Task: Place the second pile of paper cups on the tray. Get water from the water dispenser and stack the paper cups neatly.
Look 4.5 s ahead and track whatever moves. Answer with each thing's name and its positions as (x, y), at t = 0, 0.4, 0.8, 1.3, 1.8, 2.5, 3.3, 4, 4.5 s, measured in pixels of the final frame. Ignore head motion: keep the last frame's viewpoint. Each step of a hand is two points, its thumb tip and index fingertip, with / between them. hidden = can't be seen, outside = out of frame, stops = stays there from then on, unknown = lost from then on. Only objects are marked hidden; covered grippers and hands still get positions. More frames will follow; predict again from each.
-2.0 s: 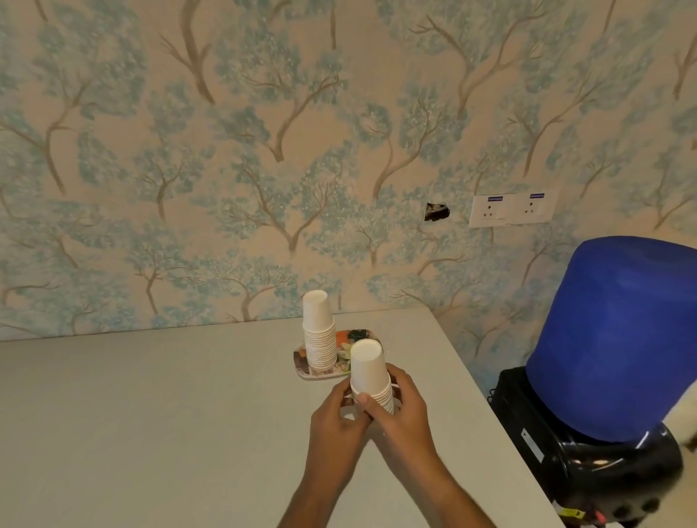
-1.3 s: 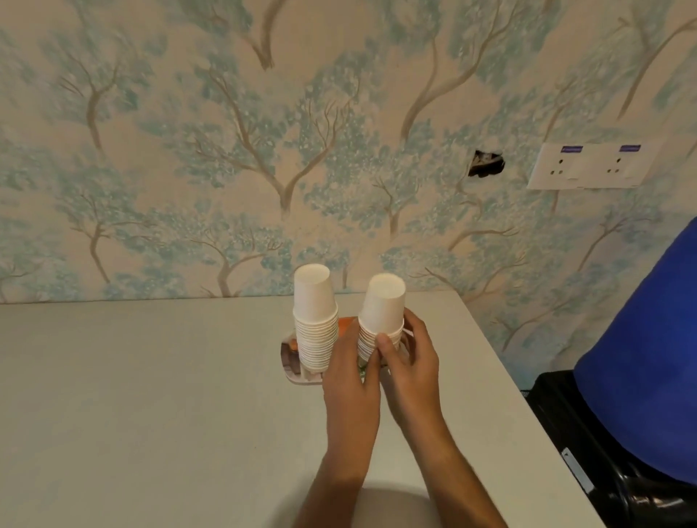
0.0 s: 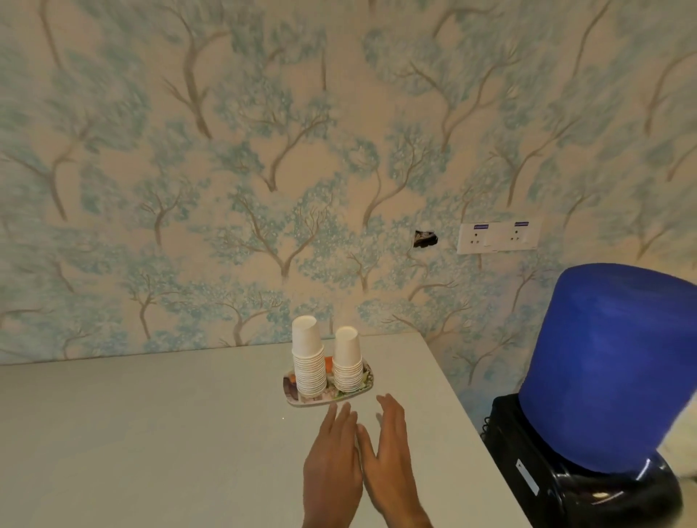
left hand: (350, 434)/(353, 417) outside/(347, 516) outside unknown
right hand: (361, 423)/(376, 394) (373, 510)/(390, 473) outside unknown

